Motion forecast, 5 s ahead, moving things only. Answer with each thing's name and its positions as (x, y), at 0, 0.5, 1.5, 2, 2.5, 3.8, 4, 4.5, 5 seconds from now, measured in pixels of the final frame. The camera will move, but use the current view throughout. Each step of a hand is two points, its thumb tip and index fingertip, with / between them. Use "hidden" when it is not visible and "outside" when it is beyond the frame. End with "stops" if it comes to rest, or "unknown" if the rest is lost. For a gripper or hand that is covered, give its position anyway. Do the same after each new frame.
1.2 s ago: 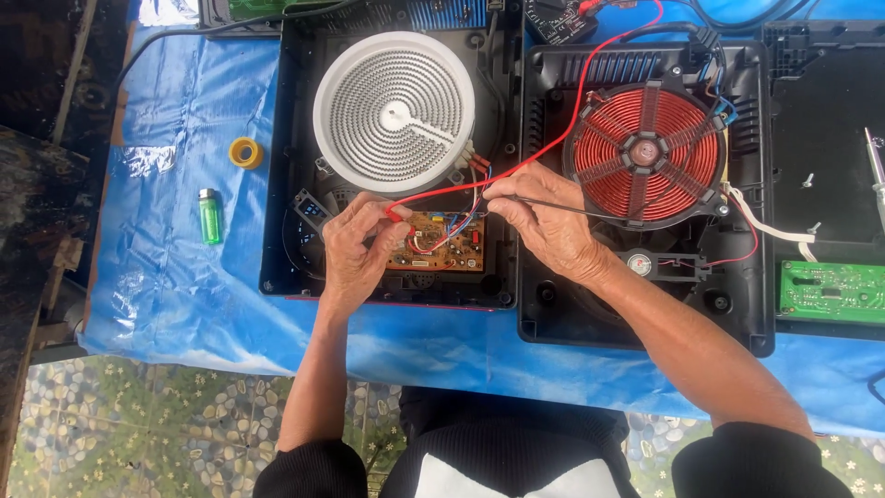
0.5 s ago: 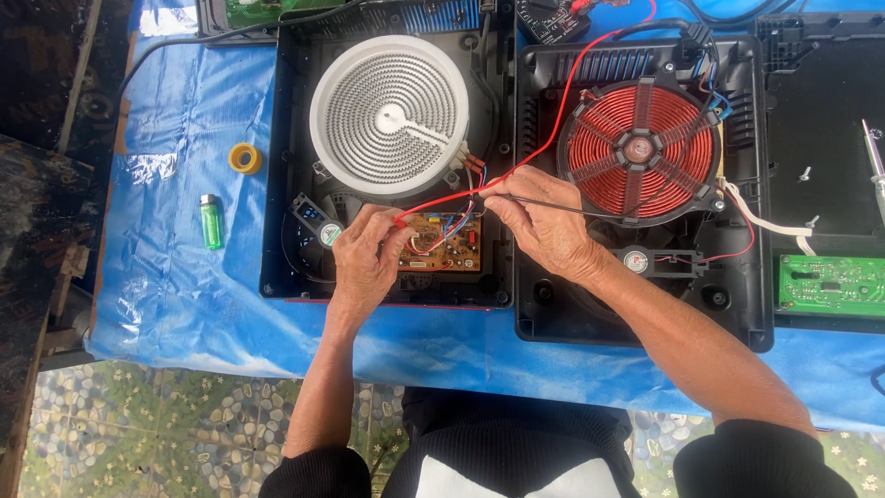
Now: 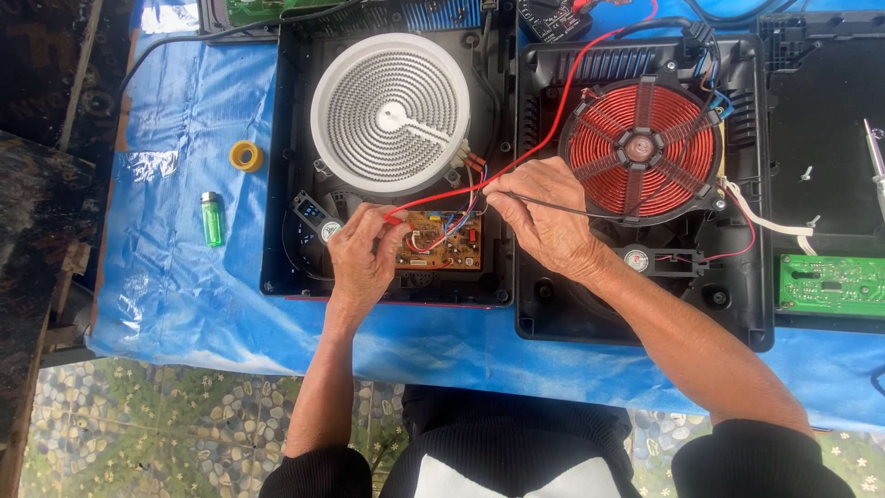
red multimeter probe: (393, 219) (393, 219) (394, 218) (396, 224) (398, 237) stops
black multimeter probe: (481, 201) (475, 208) (468, 215) stops
left hand: (405, 219)/(404, 217) (408, 221)/(407, 219) (409, 222)/(406, 222) (409, 227)/(405, 225) (410, 235)/(406, 240) (409, 234)/(403, 244) (407, 235)/(402, 242) (411, 231)/(404, 240) (408, 233)/(404, 235)
right hand: (488, 194)/(487, 190) (482, 204)/(483, 200) (473, 219)/(474, 217) (470, 219)/(475, 216) (471, 221)/(478, 216) (477, 217)/(481, 217) stops

